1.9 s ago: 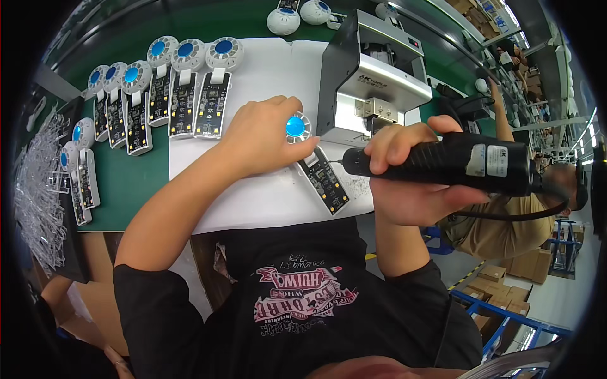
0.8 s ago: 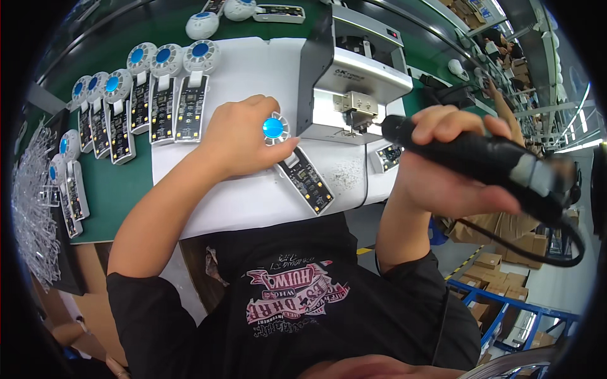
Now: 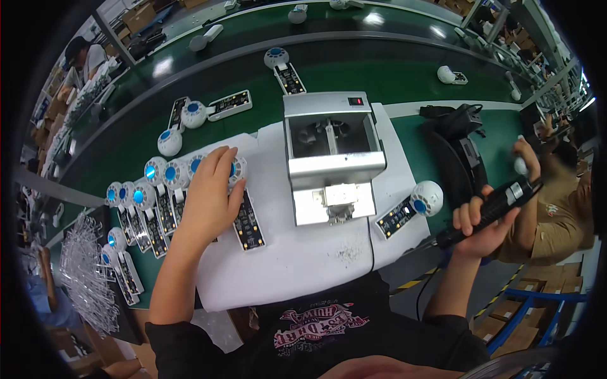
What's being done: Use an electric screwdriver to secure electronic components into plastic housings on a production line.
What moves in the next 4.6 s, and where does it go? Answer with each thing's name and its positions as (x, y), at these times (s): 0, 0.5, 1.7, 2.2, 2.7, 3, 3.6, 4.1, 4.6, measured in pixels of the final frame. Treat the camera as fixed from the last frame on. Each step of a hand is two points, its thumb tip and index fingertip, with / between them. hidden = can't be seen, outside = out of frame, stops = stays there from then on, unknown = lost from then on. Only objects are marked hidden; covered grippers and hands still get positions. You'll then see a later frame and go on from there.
black electric screwdriver: (486, 214) (457, 160) (495, 227) stops
small black hand screwdriver: hidden hidden hidden outside (433, 129) (383, 143) (376, 131) (375, 132) (375, 124)
left hand: (239, 185)/(232, 153) (243, 129)/(245, 103) (358, 186)/(339, 167) (366, 196)/(312, 169) (307, 230)/(312, 208) (292, 204)/(303, 181) (295, 206)/(307, 174) stops
right hand: (516, 208)/(485, 184) (449, 170)/(446, 162) (455, 78)/(452, 60) outside (432, 133)/(426, 118) (386, 151)/(386, 134) (376, 137)/(377, 126) (373, 141)/(373, 128) (371, 131)/(373, 119)

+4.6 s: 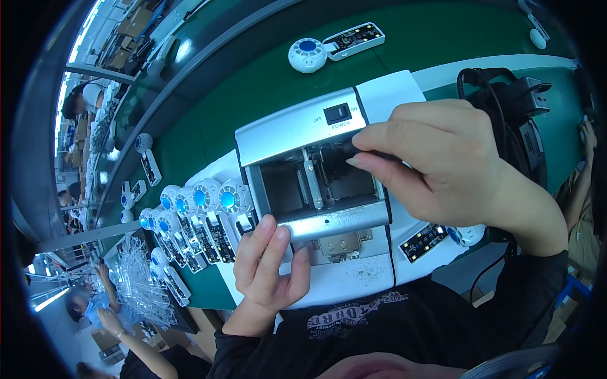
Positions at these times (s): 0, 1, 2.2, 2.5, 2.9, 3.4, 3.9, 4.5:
black electric screwdriver: outside outside outside (497, 206) (503, 203) outside outside (342, 376)
white handheld fan with exposed circuit board: (336, 47) (336, 47) (336, 47) (336, 47) (336, 47) (336, 47) (180, 147) (156, 140)
small black hand screwdriver: (372, 152) (469, 255) hidden hidden hidden hidden hidden hidden
left hand: (290, 251)/(280, 226) (315, 252)/(291, 237) (358, 295)/(358, 301) (368, 298)/(373, 299) (421, 253)/(421, 234) (408, 259)/(402, 244) (159, 155)/(146, 156) (144, 134)/(121, 126)
right hand: (367, 162)/(366, 146) (464, 266)/(464, 238) (547, 179)/(545, 147) (493, 187)/(504, 184) (484, 164)/(502, 156) (537, 323)/(534, 297) (353, 316)/(377, 281) (342, 348)/(365, 318)

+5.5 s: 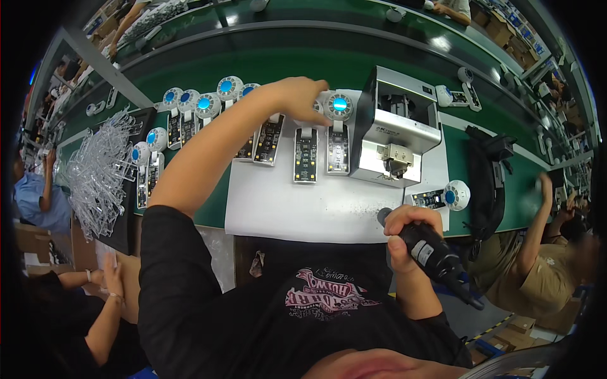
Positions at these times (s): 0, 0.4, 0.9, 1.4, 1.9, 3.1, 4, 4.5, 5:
black electric screwdriver: (424, 246) (435, 229) (454, 178) (482, 189) (446, 96) (439, 208) (439, 223) (481, 201) (453, 198)
white handheld fan with exposed circuit board: (305, 144) (320, 202) (334, 200) (336, 200) (336, 200) (332, 200) (332, 200) (343, 206) (346, 200)
white handheld fan with exposed circuit board: (339, 135) (339, 135) (339, 135) (339, 135) (339, 135) (334, 137) (298, 126) stops
left hand: (325, 121)/(326, 90) (321, 181)/(313, 153) (328, 193)/(317, 161) (326, 195)/(317, 163) (323, 194)/(316, 162) (337, 138)/(316, 119) (314, 150)/(308, 131) (320, 213)/(333, 185) (326, 210)/(333, 186)
right hand: (387, 242)/(410, 211) (399, 220)/(419, 201) (440, 153)/(451, 142) (472, 176)/(481, 157) (424, 85)/(431, 93) (407, 198)/(425, 180) (407, 210)/(425, 194) (442, 170)/(463, 161) (429, 184)/(444, 163)

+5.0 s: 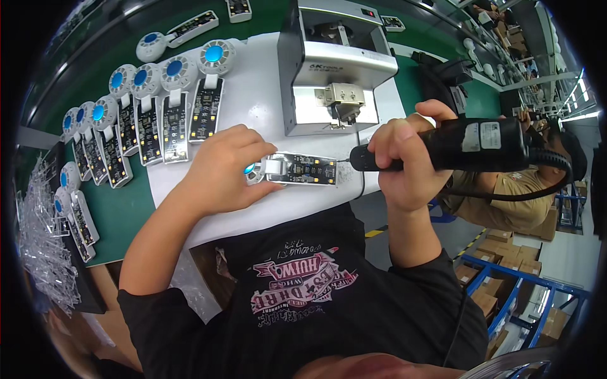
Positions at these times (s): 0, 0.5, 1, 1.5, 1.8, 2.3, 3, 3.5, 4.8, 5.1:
black electric screwdriver: (446, 147) (436, 140) (458, 102) (442, 159) (436, 158) (457, 171) (428, 147) (402, 157) (414, 163) (413, 162)
white handheld fan with exposed circuit board: (294, 170) (294, 168) (297, 171) (294, 165) (291, 167) (298, 169) (291, 169) (285, 171) (120, 17) (120, 17)
left hand: (274, 186)/(274, 155) (273, 185)/(273, 154) (273, 186)/(272, 154) (273, 181)/(269, 150) (272, 182)/(268, 151) (273, 184)/(268, 154) (279, 184)/(273, 154) (282, 185)/(274, 156) (107, 37)/(99, 44) (82, 80)/(78, 81)
right hand: (403, 130)/(418, 99) (390, 127)/(403, 103) (397, 75)/(421, 55) (406, 143)/(419, 115) (395, 143)/(409, 114) (432, 156)/(443, 124) (379, 130)/(393, 94) (345, 144)/(357, 112) (393, 155)/(403, 141) (392, 156)/(403, 141)

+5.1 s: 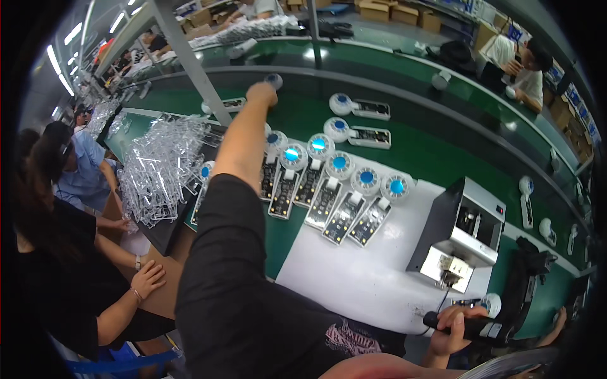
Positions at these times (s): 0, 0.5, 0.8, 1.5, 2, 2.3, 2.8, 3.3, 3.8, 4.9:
black electric screwdriver: (469, 326) (467, 323) (501, 339) (485, 331) (480, 323) (508, 323) (481, 332) (471, 333) (508, 290) (458, 295)
white handheld fan with exposed circuit board: (268, 92) (392, 238) (372, 279) (386, 285) (387, 284) (385, 284) (386, 281) (387, 277) (386, 282) (394, 286)
left hand: (270, 95)/(265, 91) (384, 278)/(385, 255) (391, 280)/(403, 249) (383, 282)/(375, 259) stops
right hand: (459, 317)/(472, 309) (447, 308)/(468, 296) (489, 311)/(506, 304) (467, 309)/(485, 296) (453, 304)/(472, 294) (490, 291)/(508, 285) (463, 311)/(483, 297) (445, 311)/(465, 297) (486, 269)/(508, 255) (425, 274)/(444, 261)

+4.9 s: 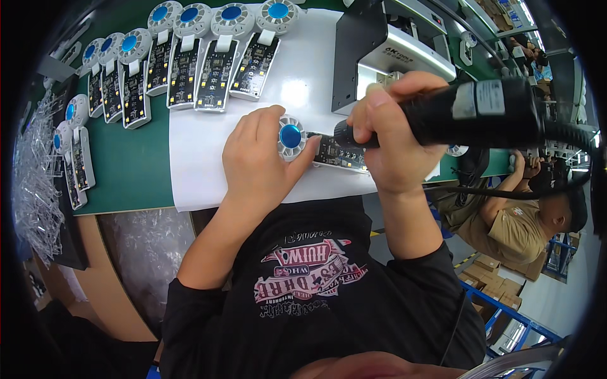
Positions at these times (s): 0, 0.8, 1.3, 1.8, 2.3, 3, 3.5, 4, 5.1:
black electric screwdriver: (441, 117) (484, 143) (473, 154) (503, 136) (458, 164) (475, 167) (444, 181) (450, 191) (400, 191)
white handheld fan with exposed circuit board: (325, 149) (318, 144) (322, 145) (320, 148) (322, 145) (310, 152) outside outside hidden
white handheld fan with exposed circuit board: (127, 0) (127, 0) (127, 0) (127, 0) (127, 0) (127, 0) (127, 0) outside outside
left hand: (310, 140)/(283, 111) (305, 138)/(278, 114) (310, 138)/(283, 113) (308, 137)/(282, 112) (311, 139)/(283, 114) (303, 146)/(273, 110) outside outside outside
right hand: (373, 97)/(397, 71) (445, 112)/(462, 90) (439, 131)/(456, 95) (482, 89)/(497, 82) (410, 140)/(430, 106) (459, 155)/(471, 125) (417, 166)/(431, 153) (415, 178)/(434, 163) (375, 185)/(390, 171)

